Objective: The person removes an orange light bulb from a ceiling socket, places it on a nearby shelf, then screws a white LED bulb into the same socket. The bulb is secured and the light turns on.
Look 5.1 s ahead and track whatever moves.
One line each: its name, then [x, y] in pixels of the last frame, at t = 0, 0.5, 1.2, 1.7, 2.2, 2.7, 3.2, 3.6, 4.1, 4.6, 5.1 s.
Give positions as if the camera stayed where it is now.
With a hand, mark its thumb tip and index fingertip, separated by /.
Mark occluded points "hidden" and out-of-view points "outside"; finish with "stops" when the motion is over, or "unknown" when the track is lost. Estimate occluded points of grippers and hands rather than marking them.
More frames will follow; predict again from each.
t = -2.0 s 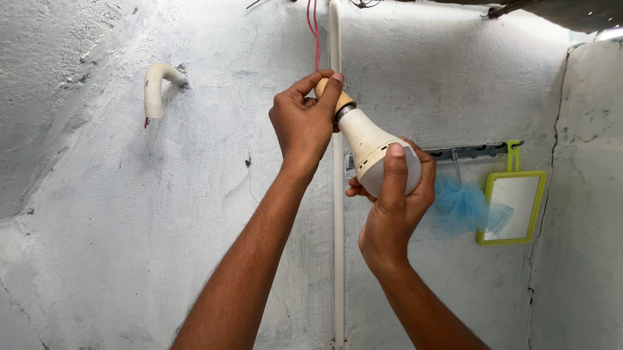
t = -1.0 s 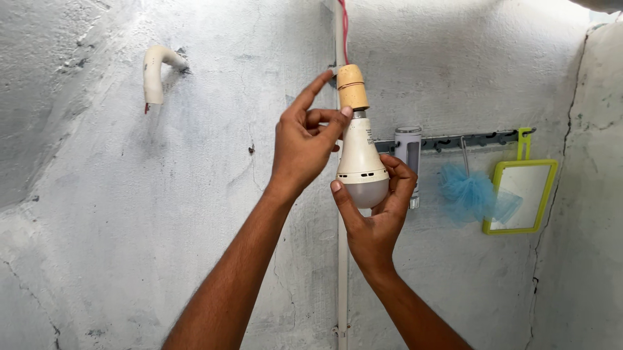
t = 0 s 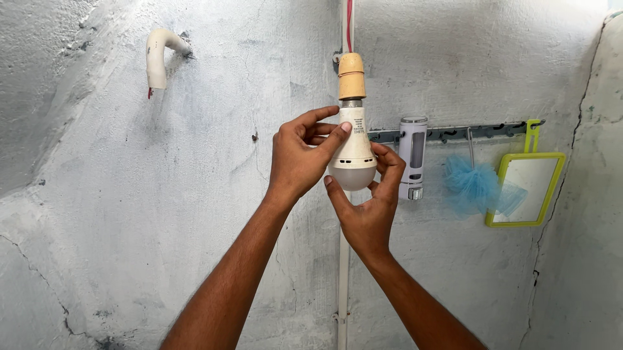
white LED bulb: [352, 148] [352, 146] [347, 145] [349, 146] [343, 140] [352, 131] [352, 129] [361, 130] [363, 131] [363, 134] [378, 136]
tan bulb socket: [351, 76] [352, 75] [350, 75] [352, 75] [346, 70] [360, 63] [362, 62] [363, 60] [366, 60] [367, 62] [375, 64]
left hand: [347, 128]/[335, 110] [342, 135]/[333, 124] [331, 154]/[325, 148] [331, 163]/[322, 155] [323, 136]/[310, 128] [348, 48]/[326, 52] [368, 33]/[347, 52] [368, 34]/[354, 54] [367, 32]/[361, 53] [363, 37]/[360, 54] [370, 52]/[362, 69]
right hand: [327, 180]/[373, 147] [330, 184]/[374, 148] [335, 194]/[372, 158] [343, 194]/[376, 160] [374, 142]/[390, 122] [346, 111]/[371, 94] [354, 77]/[354, 82] [358, 69]/[350, 83] [362, 70]/[349, 87] [362, 70]/[347, 88] [372, 71]/[356, 85]

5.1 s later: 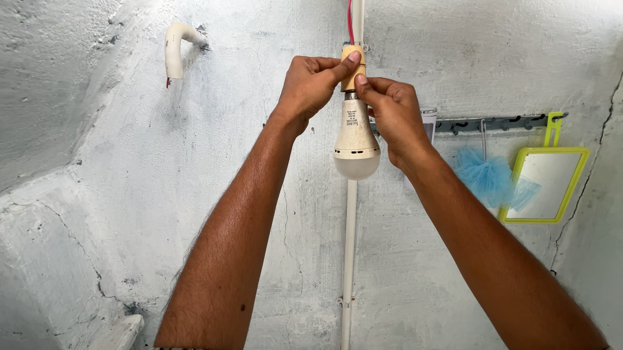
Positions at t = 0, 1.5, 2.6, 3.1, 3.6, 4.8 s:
tan bulb socket: [352, 69] [351, 84] stops
left hand: [357, 58]/[353, 74] [336, 155]/[307, 136] [301, 227]/[293, 201] [295, 282]/[282, 254] [282, 302]/[268, 268] [289, 320]/[271, 280]
right hand: [357, 75]/[345, 89] [350, 176]/[368, 141] [372, 201]/[400, 163] [397, 251]/[426, 219] [378, 261]/[405, 228] [362, 268]/[386, 231]

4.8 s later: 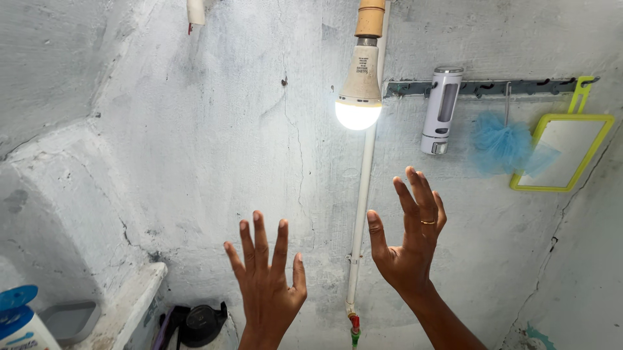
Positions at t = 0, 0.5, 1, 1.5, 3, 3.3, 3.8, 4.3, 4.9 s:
left hand: [298, 259]/[282, 221] [306, 267]/[295, 230] [305, 271]/[296, 233] [308, 268]/[302, 232] outside outside outside outside outside
right hand: [371, 216]/[397, 181] [383, 217]/[409, 182] [381, 215]/[406, 181] [383, 217]/[406, 182] [222, 269]/[234, 227] [129, 327]/[140, 277] outside outside outside

